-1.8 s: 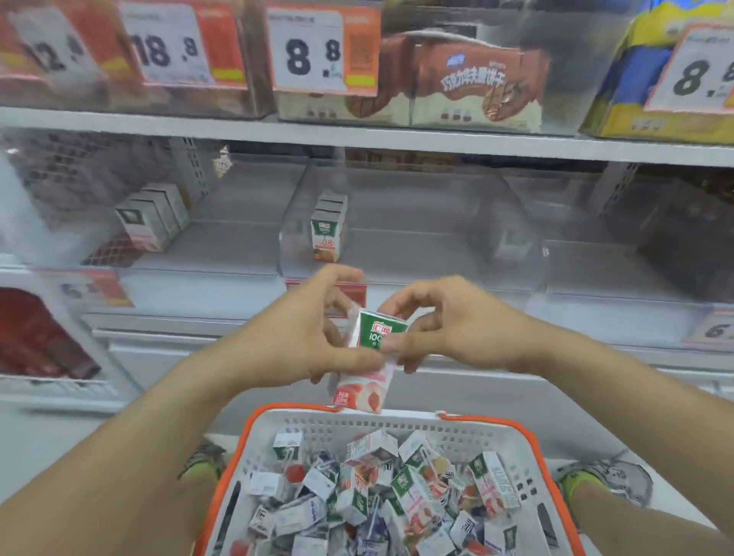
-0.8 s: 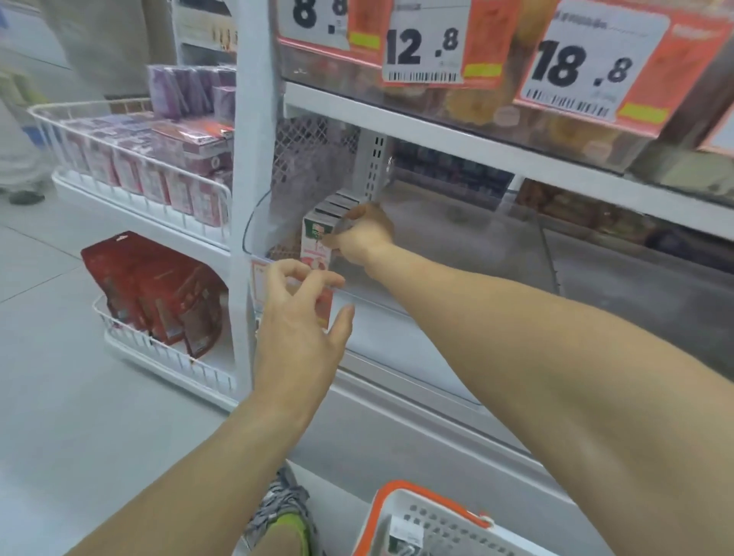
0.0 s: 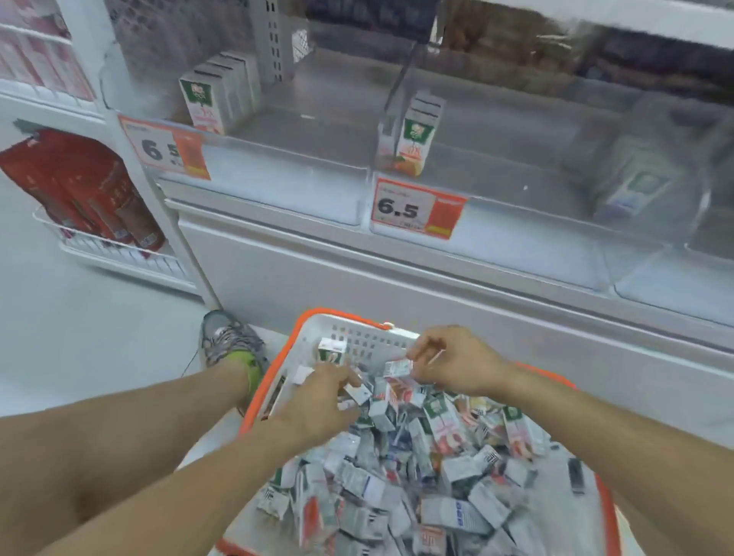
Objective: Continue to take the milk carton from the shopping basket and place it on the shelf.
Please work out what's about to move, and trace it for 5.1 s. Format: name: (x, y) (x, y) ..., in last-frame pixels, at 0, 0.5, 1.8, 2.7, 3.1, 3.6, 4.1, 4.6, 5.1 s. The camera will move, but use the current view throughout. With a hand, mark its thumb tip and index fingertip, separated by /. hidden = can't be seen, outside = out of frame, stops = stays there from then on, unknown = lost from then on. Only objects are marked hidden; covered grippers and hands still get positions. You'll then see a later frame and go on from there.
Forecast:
peach juice carton: (445, 422) (447, 423) (429, 372) (342, 304) (222, 77) (193, 107) stops
grape juice carton: (357, 391) (345, 413) (376, 386) (286, 288) (167, 172) (164, 199) (201, 206) (391, 218) outside
left hand: (357, 408)/(359, 387) (356, 432)/(349, 395) (401, 350)/(404, 365) (351, 278)/(332, 263) (166, 145)/(151, 151) (163, 182)/(123, 167) (204, 194)/(175, 160) (406, 212)/(401, 146) (619, 226)/(609, 175)
right hand: (417, 373)/(413, 363) (457, 441)/(466, 419) (454, 402)/(449, 384) (360, 288)/(372, 267) (238, 84)/(257, 61) (195, 116)/(209, 94) (204, 114)/(208, 101) (400, 233)/(399, 178) outside

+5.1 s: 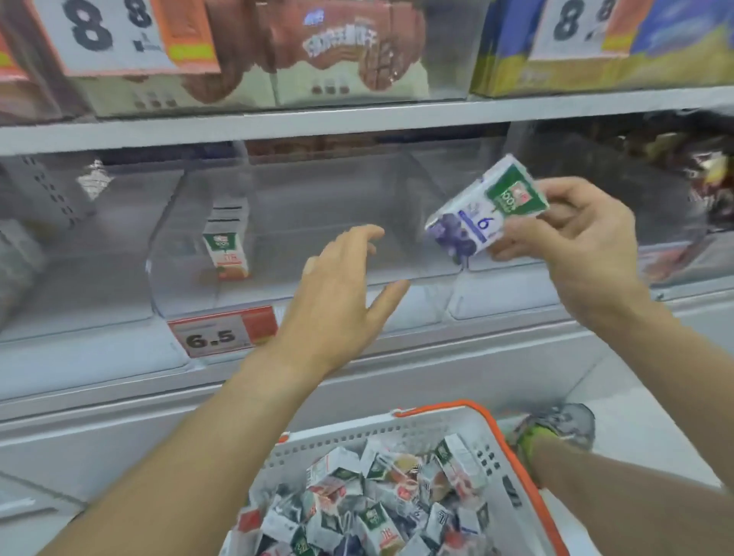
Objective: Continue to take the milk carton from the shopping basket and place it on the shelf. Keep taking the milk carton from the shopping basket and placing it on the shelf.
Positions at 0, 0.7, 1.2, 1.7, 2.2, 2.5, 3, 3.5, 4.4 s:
grape juice carton: (485, 210) (456, 223) (448, 227) stops
peach juice carton: outside outside outside outside outside (504, 543) (435, 453) (400, 397) (237, 391)
grape juice carton: hidden hidden outside (424, 555) (416, 547) (404, 520) (360, 529) (328, 447) (119, 481)
left hand: (403, 282)/(380, 238) (401, 299)/(396, 288) (436, 313)/(435, 296) outside/(421, 540) (417, 554)/(407, 510) (397, 510)/(391, 465) (364, 484)/(384, 442) (362, 360)/(367, 350) (179, 398)/(198, 377)
right hand: (497, 226)/(517, 201) (453, 235)/(464, 208) (475, 428)/(477, 421) outside/(479, 555) outside/(489, 540) (511, 545)/(496, 508) (464, 447)/(438, 396) (413, 363)/(401, 336) (270, 378)/(263, 348)

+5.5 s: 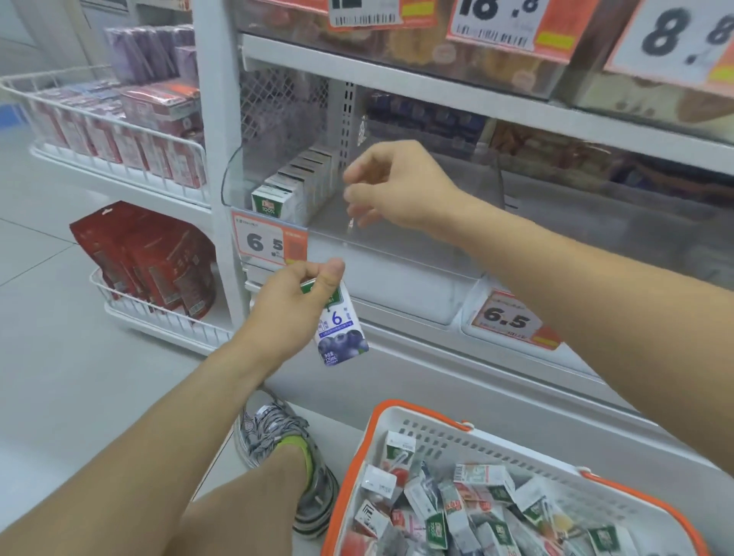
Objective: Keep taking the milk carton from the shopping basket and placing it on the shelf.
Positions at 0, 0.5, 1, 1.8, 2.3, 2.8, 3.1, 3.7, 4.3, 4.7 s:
grape juice carton: (335, 322) (531, 375) outside outside stops
peach juice carton: outside outside outside outside outside outside outside (729, 521) (643, 417) (619, 420)
orange juice carton: (544, 508) (544, 508) (544, 508) (544, 508) (544, 508) (544, 508) (565, 525) (600, 497) (566, 446) (527, 441)
left hand: (337, 255)/(337, 279) (628, 336)/(580, 304) (727, 373)/(721, 337) (674, 380)/(711, 353) (611, 531)/(618, 505) (552, 522)/(539, 483) (581, 547)/(571, 514) (618, 467)/(637, 486) (716, 450)/(631, 439) (650, 446)/(617, 427)
right hand: (353, 196)/(355, 190) (562, 380)/(564, 309) outside outside outside outside/(614, 541) outside/(624, 541) outside/(699, 456) (632, 489)/(634, 357) (713, 391)/(640, 374)

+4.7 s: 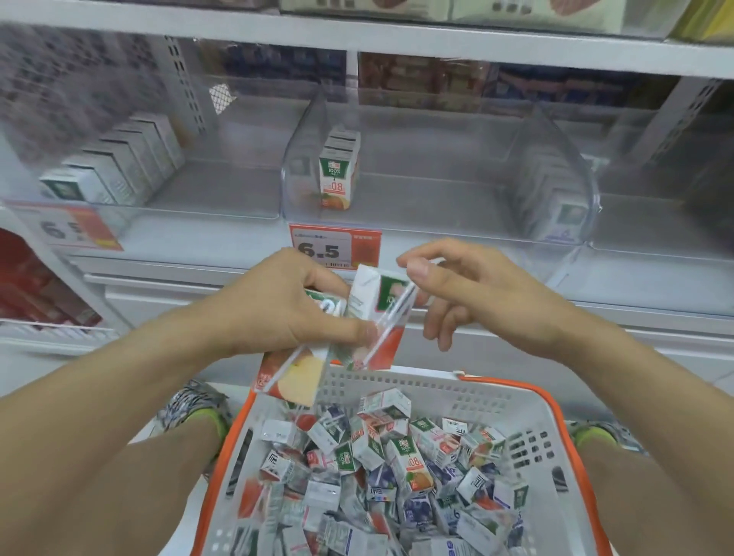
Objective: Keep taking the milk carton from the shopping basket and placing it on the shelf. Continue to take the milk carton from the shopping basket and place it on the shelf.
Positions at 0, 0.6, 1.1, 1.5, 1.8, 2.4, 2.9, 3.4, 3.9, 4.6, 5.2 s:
peach juice carton: (377, 318) (322, 308) (141, 194) (13, 143) (4, 146) (32, 176) (54, 196) stops
orange juice carton: (298, 358) (232, 358) (68, 287) (29, 303) (40, 318) (73, 289) (123, 266) (274, 204) (325, 176) (331, 190) (331, 190)
left hand: (385, 333)/(374, 324) (302, 331)/(303, 305) (81, 206)/(113, 216) (38, 225)/(53, 265) (34, 240)/(60, 287) (48, 258)/(70, 278) (107, 233)/(119, 251) (250, 181)/(276, 191) (327, 229)/(286, 167) (324, 230)/(290, 172) (368, 440)/(365, 424)
right hand: (410, 270)/(398, 272) (363, 336)/(361, 283) (179, 189)/(199, 154) (23, 133)/(30, 114) outside (13, 177)/(40, 165) (93, 170)/(44, 164) (283, 243)/(283, 177) (321, 180)/(333, 153) (338, 180)/(360, 143) (417, 434)/(425, 442)

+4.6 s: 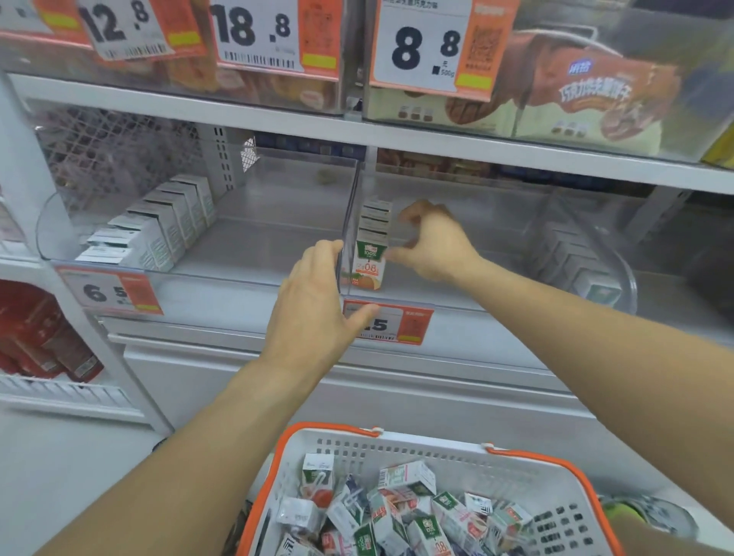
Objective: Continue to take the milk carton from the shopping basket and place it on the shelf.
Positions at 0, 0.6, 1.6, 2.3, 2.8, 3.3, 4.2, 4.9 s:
grape juice carton: hidden outside outside outside outside (418, 417) (503, 483) (608, 398)
grape juice carton: hidden outside outside outside outside (506, 416) (534, 504) (634, 428)
left hand: (379, 306)/(350, 250) (409, 530)/(403, 510) outside outside/(403, 525) outside (420, 405)/(418, 385) (562, 498)/(523, 401) (633, 397)/(601, 346)
right hand: (381, 253)/(401, 218) (464, 525)/(470, 533) outside outside outside (533, 426)/(493, 426) (563, 504)/(502, 422) (675, 460)/(640, 379)

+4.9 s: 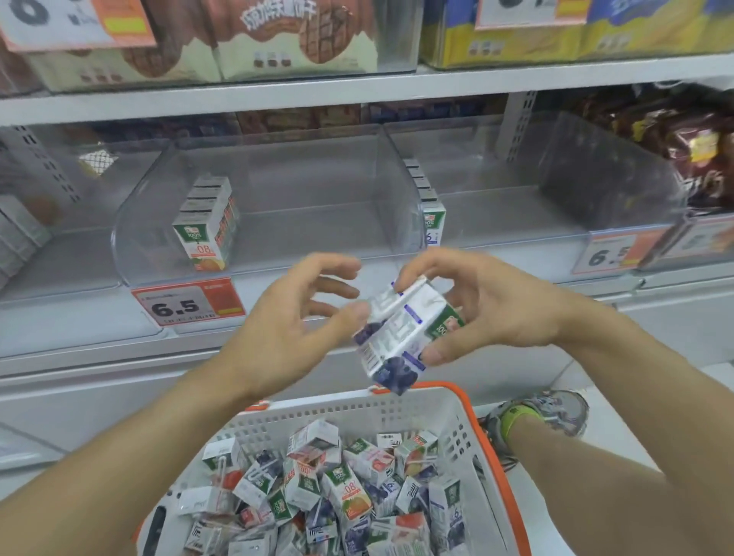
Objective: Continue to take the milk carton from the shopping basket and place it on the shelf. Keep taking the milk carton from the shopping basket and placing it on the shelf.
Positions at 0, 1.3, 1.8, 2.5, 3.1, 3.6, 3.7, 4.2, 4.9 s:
grape juice carton: (384, 318) (441, 224) stops
grape juice carton: (411, 338) (444, 264) stops
orange juice carton: (346, 493) (346, 493) (346, 493) (354, 494) (348, 486) (363, 484) (362, 478) (317, 443) (231, 403)
peach juice carton: (399, 531) (399, 531) (399, 531) (399, 531) (399, 526) (417, 519) (421, 510) (384, 419) (219, 354)
left hand: (369, 312)/(363, 271) (332, 291)/(342, 257) (332, 289)/(341, 253) (359, 494)/(351, 470) (359, 521)/(323, 464) (366, 535)/(350, 452) (367, 530)/(350, 450) (326, 442)/(328, 428) (237, 332)/(258, 319)
right hand: (427, 358)/(403, 293) (447, 235)/(449, 215) (448, 229)/(448, 214) (428, 522)/(423, 502) (408, 550)/(413, 509) (434, 542)/(413, 496) (434, 536)/(413, 487) (396, 450)/(403, 399) (243, 358)/(254, 290)

